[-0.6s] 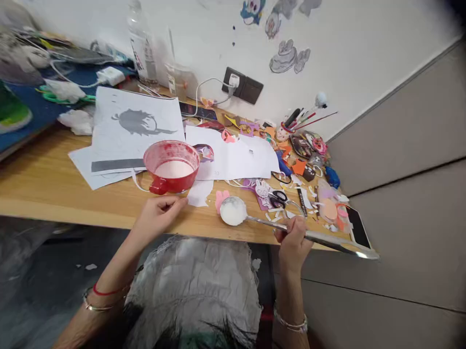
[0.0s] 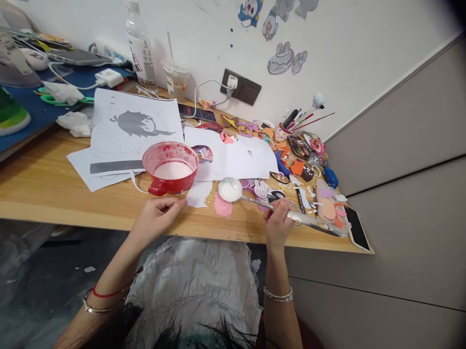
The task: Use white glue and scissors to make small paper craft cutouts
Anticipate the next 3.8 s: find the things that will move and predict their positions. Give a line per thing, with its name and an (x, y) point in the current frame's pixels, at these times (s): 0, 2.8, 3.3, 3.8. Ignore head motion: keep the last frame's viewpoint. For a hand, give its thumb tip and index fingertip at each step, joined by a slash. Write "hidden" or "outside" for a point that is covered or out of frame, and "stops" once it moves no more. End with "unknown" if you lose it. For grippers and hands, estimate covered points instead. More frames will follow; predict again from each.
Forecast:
long metal ladle: (268, 206) (234, 163) (218, 159) (209, 160)
right hand: (285, 199)/(276, 213) (257, 149)/(248, 164) (232, 141)/(222, 158) (218, 142)/(212, 158)

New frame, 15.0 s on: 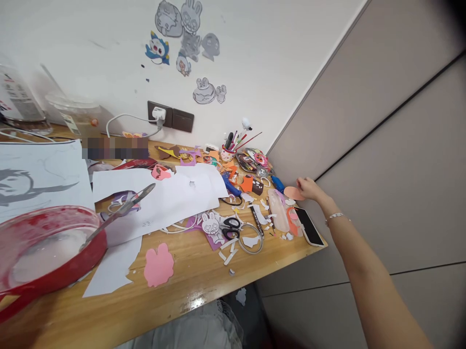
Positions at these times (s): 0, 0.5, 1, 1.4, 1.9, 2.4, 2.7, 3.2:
peach oval cutout: (293, 193) (296, 191) (312, 198) (321, 195) (330, 204) (330, 203) (316, 195) (294, 196)
right hand: (301, 192)/(298, 189) (305, 190)/(304, 186) (320, 195)/(320, 191) (330, 192)/(330, 190) (339, 201)/(336, 199) (339, 205)/(342, 201) (324, 197)/(328, 192) (299, 190)/(301, 191)

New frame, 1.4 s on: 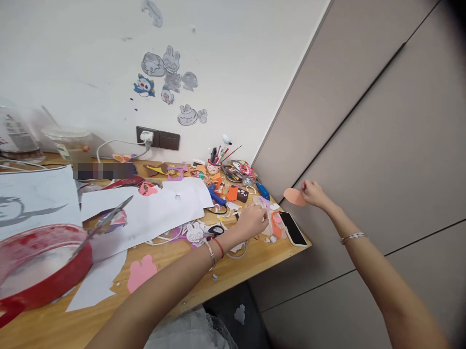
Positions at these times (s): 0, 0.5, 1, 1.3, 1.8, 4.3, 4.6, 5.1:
peach oval cutout: (295, 197) (304, 205) (304, 205) (293, 198) (276, 201) (275, 207) stops
left hand: (268, 220)/(264, 219) (281, 209)/(279, 203) (284, 206)/(281, 202) (279, 192)/(276, 188) (267, 187)/(265, 185) (302, 244)/(308, 226) (214, 324)/(237, 294) (101, 310)/(67, 311)
right hand: (305, 194)/(304, 192) (313, 202)/(311, 199) (314, 205)/(315, 202) (302, 200)/(305, 195) (282, 195)/(284, 196) (274, 209)/(248, 200) (235, 235)/(217, 216) (155, 252)/(144, 242)

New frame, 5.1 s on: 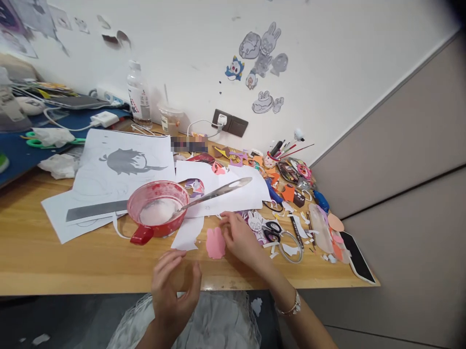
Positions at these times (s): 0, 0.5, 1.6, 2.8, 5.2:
pink bunny-shaped cutout: (215, 243) (216, 243) (213, 245) (290, 237) (321, 217)
left hand: (195, 260)/(183, 253) (205, 256)/(202, 241) (198, 256)/(195, 243) (202, 256)/(194, 244) (230, 262)/(235, 250)
right hand: (227, 229)/(220, 216) (220, 227)/(217, 217) (214, 228)/(202, 222) (308, 226)/(322, 228) (305, 225)/(303, 223)

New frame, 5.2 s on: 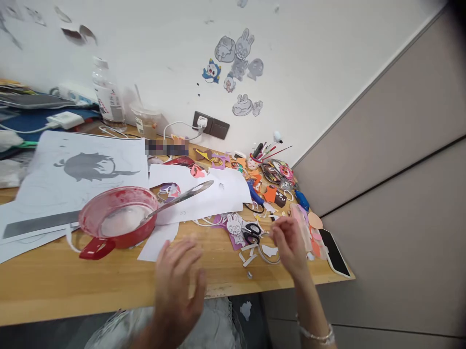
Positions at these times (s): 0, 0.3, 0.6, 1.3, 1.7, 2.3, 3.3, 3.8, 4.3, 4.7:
white paper bunny drawing cutout: (234, 226) (234, 226) (234, 226) (212, 263) (213, 303) (213, 299) (225, 225) stops
pink round cutout: hidden hidden hidden hidden (208, 310) (204, 307) (201, 267) (189, 250) stops
left hand: (199, 270)/(203, 257) (273, 325)/(299, 297) (244, 320)/(264, 292) (216, 284)/(223, 284) (208, 327)/(216, 335) (205, 318)/(200, 341) (181, 298)/(174, 326) (154, 285)/(153, 313) (153, 289)/(155, 317) (155, 292)/(156, 318)

